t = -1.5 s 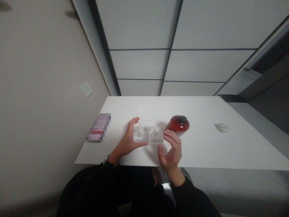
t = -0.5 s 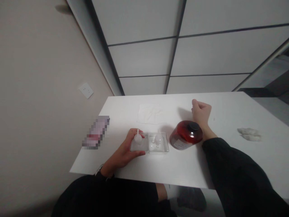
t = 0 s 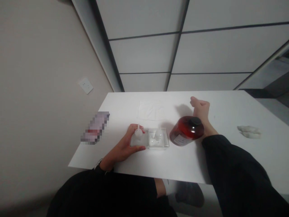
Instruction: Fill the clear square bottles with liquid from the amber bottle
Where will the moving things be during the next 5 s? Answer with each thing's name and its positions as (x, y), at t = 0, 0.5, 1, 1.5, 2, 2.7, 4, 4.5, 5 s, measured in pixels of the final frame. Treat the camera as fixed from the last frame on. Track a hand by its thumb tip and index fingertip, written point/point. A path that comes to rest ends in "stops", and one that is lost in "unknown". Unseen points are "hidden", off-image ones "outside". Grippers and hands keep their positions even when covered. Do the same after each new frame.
white pump dispenser top: (138, 133) (138, 132) (139, 133) (139, 133) (138, 133) (140, 133) (140, 132) (140, 132) (133, 127)
left hand: (146, 148)/(143, 135) (146, 147)/(143, 135) (147, 148)/(144, 136) (146, 148)/(139, 130) (145, 146)/(141, 128) (147, 147)/(140, 132) (147, 147)/(139, 130) (141, 138)/(140, 122) (134, 133)/(129, 121)
right hand: (191, 95)/(196, 108) (202, 94)/(207, 108) (199, 96)/(205, 108) (199, 95)/(205, 107) (197, 94)/(204, 107) (198, 94)/(204, 107) (196, 94)/(203, 107) stops

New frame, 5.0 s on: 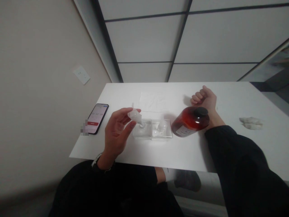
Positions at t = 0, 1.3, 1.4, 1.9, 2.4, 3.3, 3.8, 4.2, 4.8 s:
white pump dispenser top: (135, 116) (135, 114) (133, 110) (142, 97) (141, 98) (148, 97) stops
left hand: (136, 123)/(132, 110) (137, 120)/(134, 108) (135, 116)/(130, 102) (145, 95)/(145, 89) (142, 96)/(144, 89) (159, 139)/(161, 121) (158, 140)/(159, 122) (159, 140)/(160, 123) (165, 133)/(164, 116)

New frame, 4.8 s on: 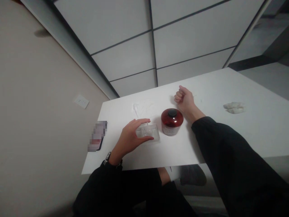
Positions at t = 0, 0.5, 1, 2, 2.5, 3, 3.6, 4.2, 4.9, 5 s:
white pump dispenser top: (149, 129) (149, 129) (150, 130) (149, 130) (150, 130) (151, 131) (150, 129) (146, 124) (138, 103) (140, 101)
left hand: (153, 138)/(150, 122) (153, 135)/(152, 129) (156, 137)/(149, 129) (151, 143)/(144, 116) (152, 143)/(143, 111) (152, 143)/(147, 114) (151, 136)/(154, 118) (146, 128)/(147, 118) (141, 102)/(139, 94) (143, 100)/(142, 95)

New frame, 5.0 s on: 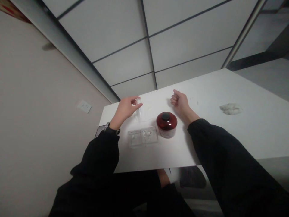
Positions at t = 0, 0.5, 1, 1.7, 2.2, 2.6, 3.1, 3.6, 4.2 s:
white pump dispenser top: (139, 105) (141, 108) (143, 111) stops
amber bottle: (167, 125) (167, 125) (168, 127) (169, 127) (169, 126) (168, 126) (168, 125) (170, 125) (155, 163)
black bottle cap: (166, 117) (166, 117) (166, 116) (167, 116) (166, 116) (157, 101) (162, 108) (166, 113) (166, 113)
left hand: (141, 104)/(140, 100) (153, 102)/(155, 98) (172, 120)/(169, 118) (174, 116)/(162, 118) (168, 122)/(166, 117) (162, 108)/(160, 106) (163, 113)/(166, 111) (161, 107)/(164, 99) (142, 147)/(134, 130)
right hand: (171, 87)/(180, 97) (173, 85)/(179, 97) (162, 135)/(165, 115) (161, 133)/(166, 114) (160, 131)/(167, 115) (159, 132)/(166, 113) (160, 136)/(163, 115) (161, 135)/(166, 115) (148, 179)/(157, 150)

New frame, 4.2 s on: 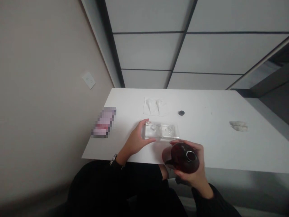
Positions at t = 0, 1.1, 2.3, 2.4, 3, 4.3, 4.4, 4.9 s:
clear square bottle: (153, 131) (156, 135) (160, 136) (160, 137) (161, 137) stops
amber bottle: (181, 157) (171, 148) stops
left hand: (155, 139)/(149, 120) (156, 148)/(162, 115) (159, 147)/(168, 122) (159, 148)/(168, 122) (160, 147)/(170, 122) (164, 147)/(174, 122) (163, 146)/(174, 122) (160, 143)/(174, 121)
right hand: (174, 172)/(185, 145) (162, 161)/(179, 135) stops

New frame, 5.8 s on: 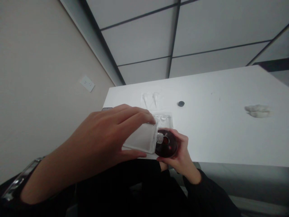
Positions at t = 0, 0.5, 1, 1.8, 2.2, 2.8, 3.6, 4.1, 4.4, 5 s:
clear square bottle: (141, 137) (142, 137) (143, 138) (146, 138) (149, 139) (153, 139) (161, 139) (168, 137) (172, 137) (152, 140)
amber bottle: (167, 143) (168, 144) (168, 144) (169, 144) (170, 145) (171, 145) (173, 145) (176, 148) (176, 149) (169, 144)
left hand: (147, 145)/(150, 128) (148, 144)/(153, 127) (149, 147)/(158, 127) (150, 148)/(164, 128) (154, 150)/(169, 132) (159, 154)/(171, 136) (179, 167)/(179, 146) (189, 165)/(184, 147) (186, 156)/(183, 149) (169, 165)/(169, 139)
right hand: (154, 160)/(170, 130) (154, 160)/(169, 131) (154, 160)/(169, 131) (153, 160)/(169, 131) (153, 160)/(168, 130) (155, 161)/(171, 131) (155, 161)/(169, 130) (156, 161)/(169, 130) (155, 160)/(164, 130) (154, 159)/(168, 130)

